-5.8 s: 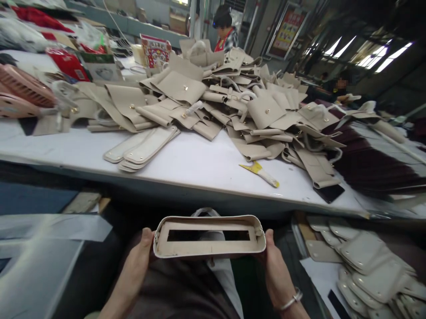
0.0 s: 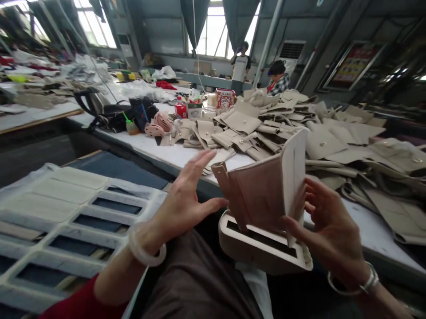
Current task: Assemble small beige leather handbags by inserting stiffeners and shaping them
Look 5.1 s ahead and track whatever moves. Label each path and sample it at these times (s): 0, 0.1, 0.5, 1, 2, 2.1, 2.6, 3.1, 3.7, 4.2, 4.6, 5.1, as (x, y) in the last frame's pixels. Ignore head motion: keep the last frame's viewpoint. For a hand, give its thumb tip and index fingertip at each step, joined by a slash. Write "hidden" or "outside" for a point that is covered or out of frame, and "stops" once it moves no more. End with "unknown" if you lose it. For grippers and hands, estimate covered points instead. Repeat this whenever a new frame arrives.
beige leather handbag shell: (263, 252) (263, 252) (263, 252) (263, 252) (254, 248) (255, 246) (261, 246) (267, 246) (269, 246) stops
beige stiffener insert with cream base: hidden (272, 195) (280, 208) (281, 217) (256, 236) (257, 234) (263, 233) (267, 235) (270, 239) stops
left hand: (224, 201)/(217, 159) (235, 201)/(235, 179) (248, 206)/(245, 199) (243, 218)/(241, 212) (218, 216)/(232, 214) (218, 216)/(231, 213) (218, 214)/(232, 212) (218, 215)/(231, 213) (224, 214)/(233, 216) (222, 218)/(231, 220) (225, 216)/(232, 214) (224, 217)/(231, 213)

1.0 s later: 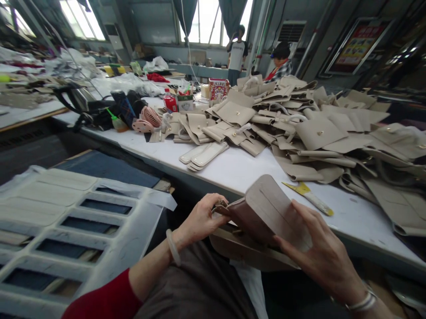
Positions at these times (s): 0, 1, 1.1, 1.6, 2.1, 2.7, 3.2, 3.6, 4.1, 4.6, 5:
beige leather handbag shell: (252, 249) (242, 247) (243, 245) (249, 245) (255, 244) (257, 244) stops
beige stiffener insert with cream base: (268, 215) (243, 235) (245, 232) (250, 232) (255, 233) (258, 237) (260, 236) (261, 236) stops
left hand: (228, 217)/(226, 210) (205, 214)/(220, 211) (205, 214)/(220, 210) (205, 213)/(221, 209) (206, 213)/(220, 210) (212, 212)/(222, 213) (210, 216)/(221, 218) (213, 214)/(221, 211) stops
right hand: (283, 234)/(294, 202) (257, 249)/(240, 225) (257, 243)/(242, 222) (231, 229)/(234, 229) (225, 230)/(218, 222) (227, 228)/(218, 221) (228, 226)/(219, 219) (228, 227)/(219, 219) (229, 227)/(217, 217) (222, 229)/(215, 220) (224, 229)/(217, 217)

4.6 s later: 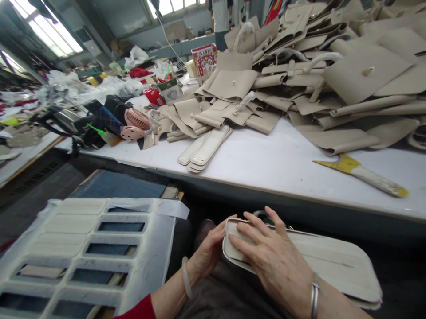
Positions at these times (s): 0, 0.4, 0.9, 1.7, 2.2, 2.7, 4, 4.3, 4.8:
beige leather handbag shell: (300, 268) (300, 268) (287, 257) (301, 256) (301, 259) (282, 255) (275, 248) (272, 246) (282, 250)
beige stiffener insert with cream base: (301, 262) (302, 263) (285, 254) (301, 258) (302, 261) (282, 255) (277, 247) (277, 246) (284, 252)
left hand: (225, 230)/(236, 218) (229, 231)/(237, 218) (234, 231)/(237, 208) outside/(374, 279) outside/(370, 281) outside/(374, 288) (350, 283)/(344, 278) (350, 284)/(348, 277) (270, 235)/(277, 222)
right hand: (241, 251)/(229, 240) (244, 250)/(231, 237) (322, 235)/(312, 216) unknown

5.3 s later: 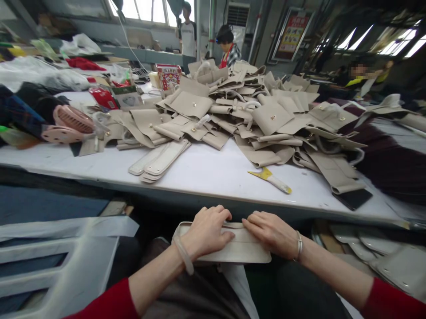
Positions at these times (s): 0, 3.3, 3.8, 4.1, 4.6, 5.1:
beige leather handbag shell: (224, 244) (224, 254) (213, 259) (210, 258) (226, 251) (224, 247)
beige stiffener insert with cream base: (224, 245) (223, 247) (213, 251) (210, 252) (226, 251) (224, 247)
left hand: (232, 235)/(231, 224) (199, 221)/(199, 232) unknown
right hand: (251, 230)/(242, 225) (207, 214)/(207, 223) (190, 223)/(185, 224) (181, 228)/(178, 227) (232, 231)/(222, 225) (227, 228)/(220, 225)

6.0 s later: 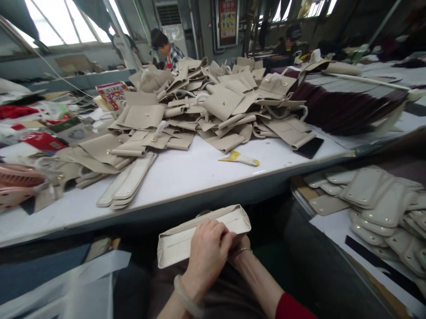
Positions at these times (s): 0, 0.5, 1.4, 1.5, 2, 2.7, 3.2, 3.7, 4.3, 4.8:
beige leather handbag shell: (203, 237) (205, 232) (206, 242) (203, 244) (190, 244) (174, 258) (166, 258) (186, 242) (196, 232) (198, 218)
beige stiffener insert with cream base: (203, 238) (204, 233) (206, 243) (203, 243) (190, 243) (174, 255) (166, 257) (186, 241) (196, 231) (198, 219)
yellow scraper with taped handle: (240, 159) (240, 159) (240, 159) (240, 159) (240, 159) (240, 159) (240, 159) (240, 159) (247, 163) hidden
left hand: (231, 233)/(228, 242) (230, 232)/(227, 240) (231, 233)/(229, 240) (228, 236)/(227, 238) (207, 245)/(208, 250) (164, 266)/(177, 262) unknown

